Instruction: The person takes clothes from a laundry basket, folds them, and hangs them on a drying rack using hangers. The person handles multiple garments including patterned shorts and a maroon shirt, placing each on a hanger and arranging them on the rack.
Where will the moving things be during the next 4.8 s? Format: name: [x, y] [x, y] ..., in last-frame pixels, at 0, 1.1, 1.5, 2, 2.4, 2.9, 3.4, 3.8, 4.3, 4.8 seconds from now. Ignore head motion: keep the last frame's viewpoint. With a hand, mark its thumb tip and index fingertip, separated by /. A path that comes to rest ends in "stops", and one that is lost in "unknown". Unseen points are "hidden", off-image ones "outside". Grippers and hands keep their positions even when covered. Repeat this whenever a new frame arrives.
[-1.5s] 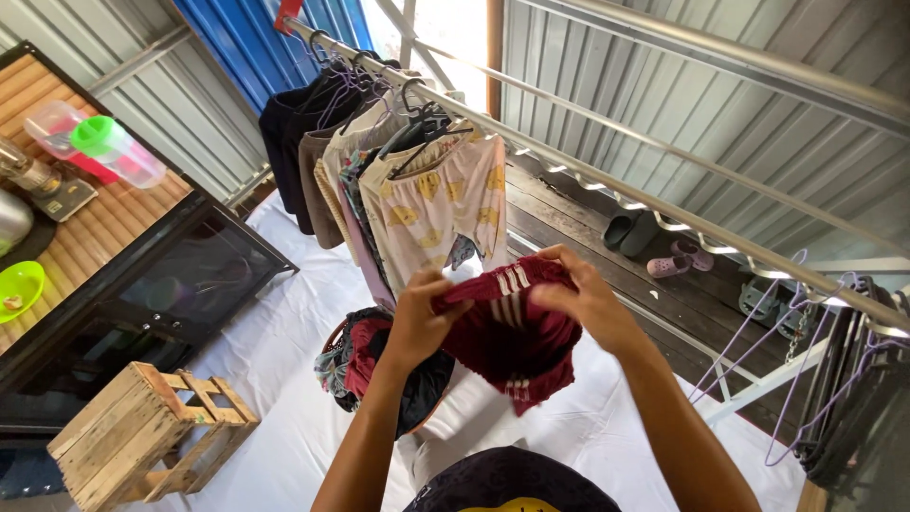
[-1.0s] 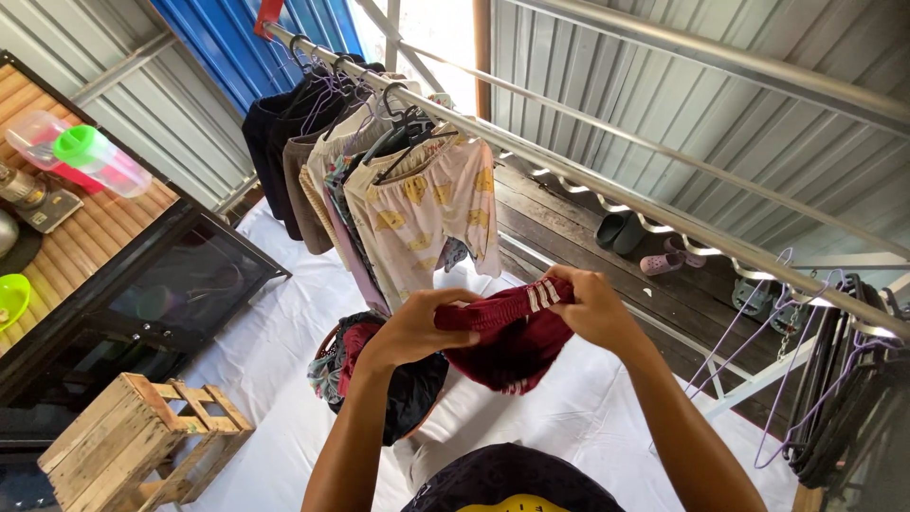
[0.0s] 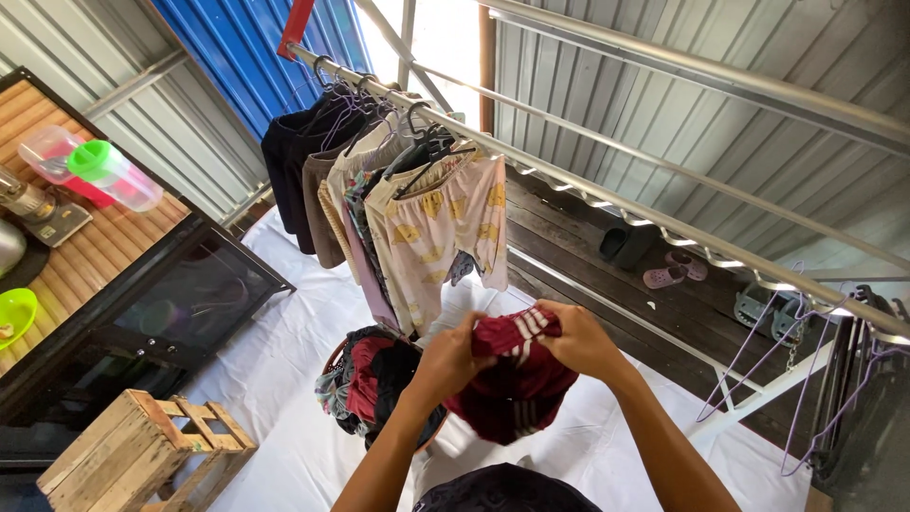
maroon pants with white stripes: [512, 373] [379, 355] [372, 352] [366, 354] [359, 356] [377, 350] [418, 349] [458, 337] [502, 339] [535, 358]
left hand: [494, 365]/[486, 321] [362, 332]/[369, 311] [365, 337]/[365, 313] [361, 337]/[363, 323] [337, 329]/[351, 314] [358, 337]/[364, 323] [418, 344]/[408, 323] [431, 320]/[445, 302] [479, 311]/[485, 305] [498, 342]/[508, 321]
right hand: [532, 345]/[521, 321] [373, 360]/[375, 337] [360, 351]/[373, 318] [353, 342]/[360, 324] [366, 351]/[375, 329] [363, 357]/[373, 310] [426, 327]/[423, 306] [471, 332]/[478, 315] [500, 345]/[506, 329] [553, 350]/[539, 310]

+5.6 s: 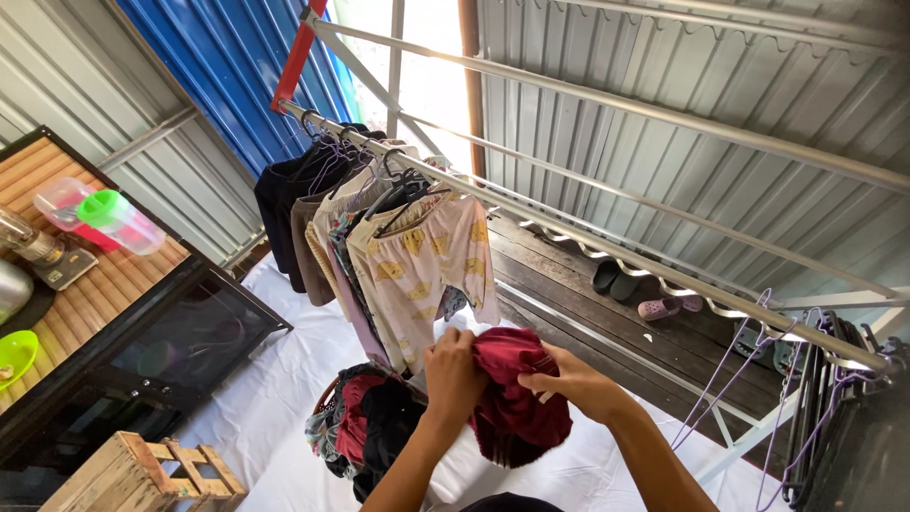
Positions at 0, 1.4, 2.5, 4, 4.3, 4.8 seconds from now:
maroon pants with white stripes: [518, 393] [439, 379] [354, 370] [413, 342] [416, 330] [413, 329]
left hand: [481, 364]/[473, 347] [418, 354]/[421, 335] [339, 338]/[323, 298] [262, 291]/[258, 290] [186, 284]/[174, 286] [107, 320]/[93, 318]
right hand: [519, 383]/[508, 354] [430, 372]/[445, 348] [358, 356]/[363, 334] [439, 319]/[456, 313] [481, 309]/[490, 314] [563, 292]/[558, 312]

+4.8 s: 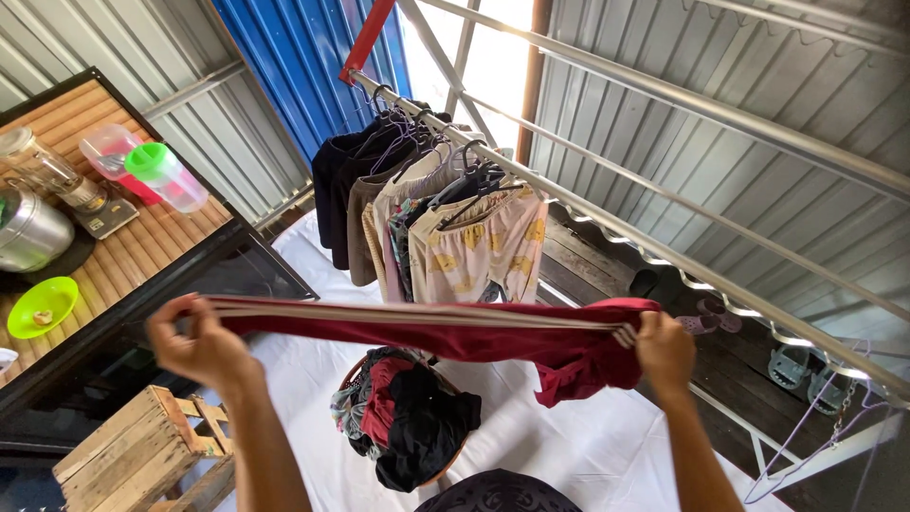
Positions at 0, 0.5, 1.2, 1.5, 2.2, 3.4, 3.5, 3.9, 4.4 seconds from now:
maroon pants with white stripes: [505, 338] [521, 366] [470, 343] [406, 320] [347, 329] [440, 333] [449, 339] [492, 381] [496, 373]
left hand: [197, 301]/[187, 299] [314, 303]/[314, 291] [411, 303]/[415, 305] [334, 269]/[342, 273] [348, 259]/[360, 270] [330, 308]/[330, 320] [344, 316]/[341, 326] [469, 395]/[485, 323] [507, 328]/[502, 319]
right hand: [655, 311]/[644, 330] [642, 291]/[628, 298] [553, 322]/[553, 304] [539, 287]/[526, 279] [449, 349]/[450, 359] [525, 365]/[531, 283] [523, 367]/[515, 284] [517, 372]/[490, 318] [542, 358]/[533, 349]

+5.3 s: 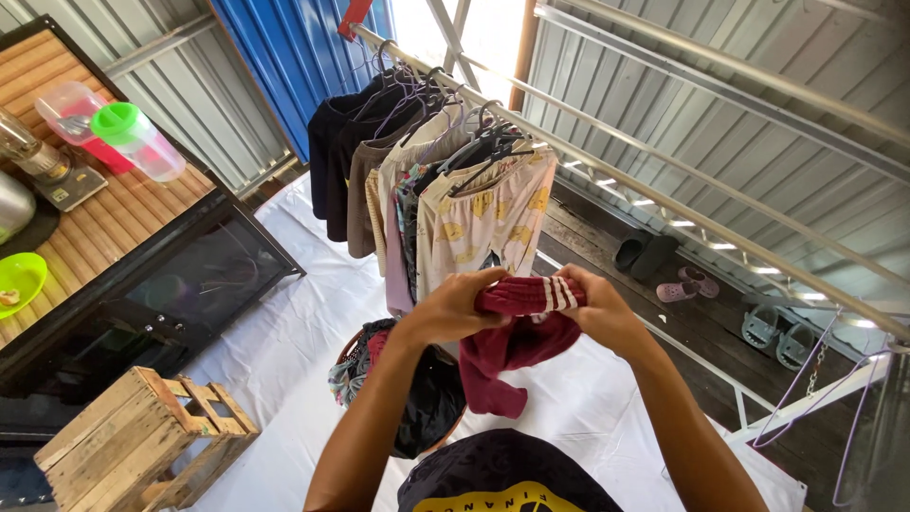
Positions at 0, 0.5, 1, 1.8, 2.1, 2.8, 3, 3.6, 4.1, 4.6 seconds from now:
maroon pants with white stripes: [515, 334] [491, 338] [478, 341] [488, 345] [514, 341] [606, 360] [619, 370] [654, 390] [682, 396] [672, 391]
left hand: [508, 323]/[516, 297] [486, 311]/[490, 294] [486, 340]/[479, 311] [475, 331]/[480, 315] [526, 342]/[510, 307] [612, 364]/[595, 321] [586, 355]/[588, 335] [630, 364]/[633, 329] [674, 361]/[678, 341] [664, 360]/[670, 327]
right hand: [553, 312]/[541, 290] [505, 325]/[504, 274] [503, 325]/[495, 292] [500, 338]/[497, 302] [547, 329]/[525, 302] [614, 343]/[611, 309] [625, 365]/[629, 322] [663, 368]/[664, 327] [691, 379]/[674, 345] [682, 373]/[683, 349]

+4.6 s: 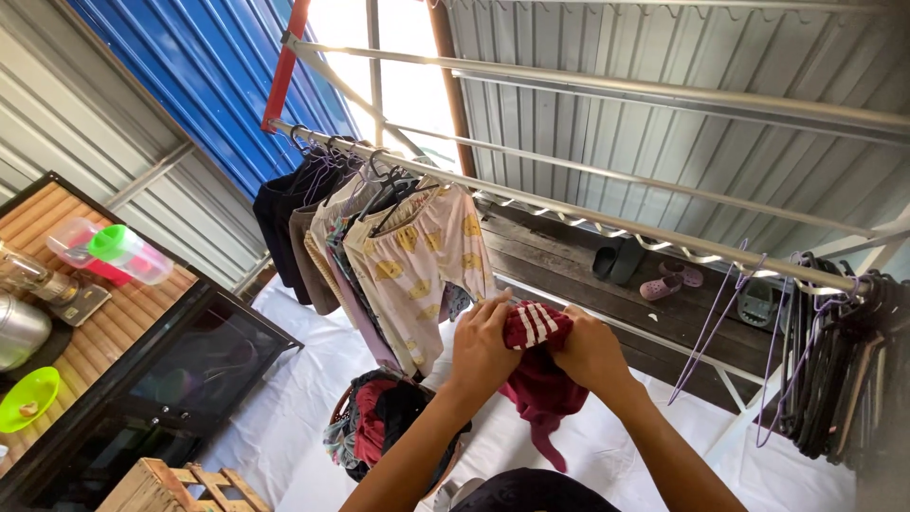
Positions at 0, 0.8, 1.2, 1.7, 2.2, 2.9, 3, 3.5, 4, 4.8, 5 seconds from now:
maroon pants with white stripes: [540, 370] [534, 378] [537, 368] [544, 349] [550, 330] [515, 322] [508, 325] [487, 352] [497, 370] [493, 399] [480, 399]
left hand: [519, 341]/[516, 311] [539, 351]/[539, 322] [522, 341]/[517, 316] [525, 330]/[509, 266] [536, 333]/[522, 326] [341, 291]/[328, 285] [274, 299]/[291, 303] [197, 388]/[208, 391] [227, 427]/[235, 429] [477, 385]/[480, 344] [467, 380]/[472, 376]
right hand: [555, 354]/[555, 331] [567, 358]/[558, 333] [529, 345]/[535, 313] [559, 334]/[554, 326] [561, 342]/[562, 304] [587, 292]/[598, 292] [604, 284]/[615, 286] [628, 270]/[631, 288] [609, 276]/[618, 303] [506, 347]/[523, 375] [478, 361]/[483, 384]

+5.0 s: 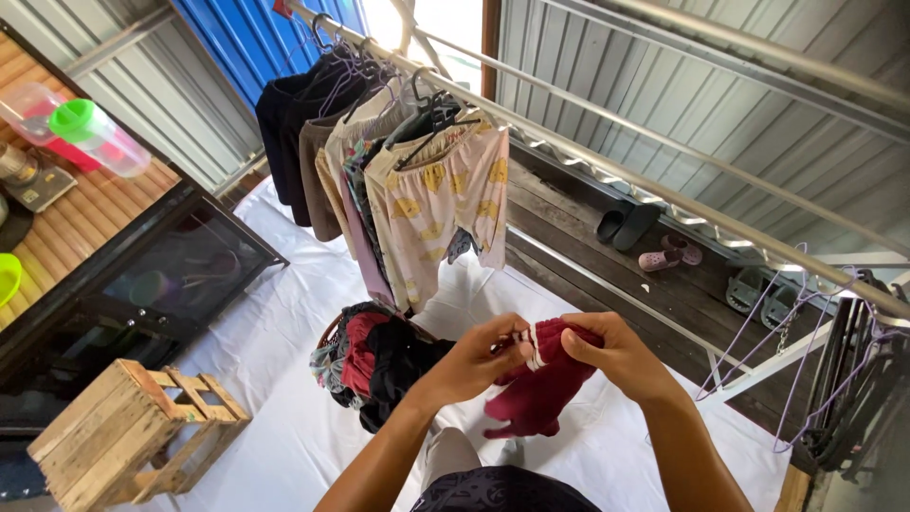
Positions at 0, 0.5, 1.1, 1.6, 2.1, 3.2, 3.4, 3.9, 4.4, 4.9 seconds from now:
maroon pants with white stripes: [543, 373] [467, 343] [365, 312] [363, 307] [426, 325] [642, 436] [719, 469] [757, 472] [734, 419] [679, 374]
thin purple hanger: [746, 338] [746, 338] [746, 338] [746, 338] [746, 338] [746, 338] [746, 338] [733, 303] [728, 290] [589, 306]
left hand: [531, 351]/[535, 346] [465, 293]/[466, 232] [371, 271]/[379, 212] [371, 282]/[381, 281] [389, 300]/[393, 307] [583, 351]/[581, 353] [657, 346]/[659, 332] [758, 301]/[739, 278] [743, 276]/[715, 256] [578, 264]/[575, 270]
right hand: [548, 333]/[547, 357] [500, 276]/[498, 266] [377, 276]/[376, 225] [378, 238]/[374, 230] [461, 280]/[446, 263] [720, 450]/[729, 446] [742, 469]/[750, 461] [774, 468]/[789, 463] [763, 408]/[776, 403] [713, 357]/[714, 343]

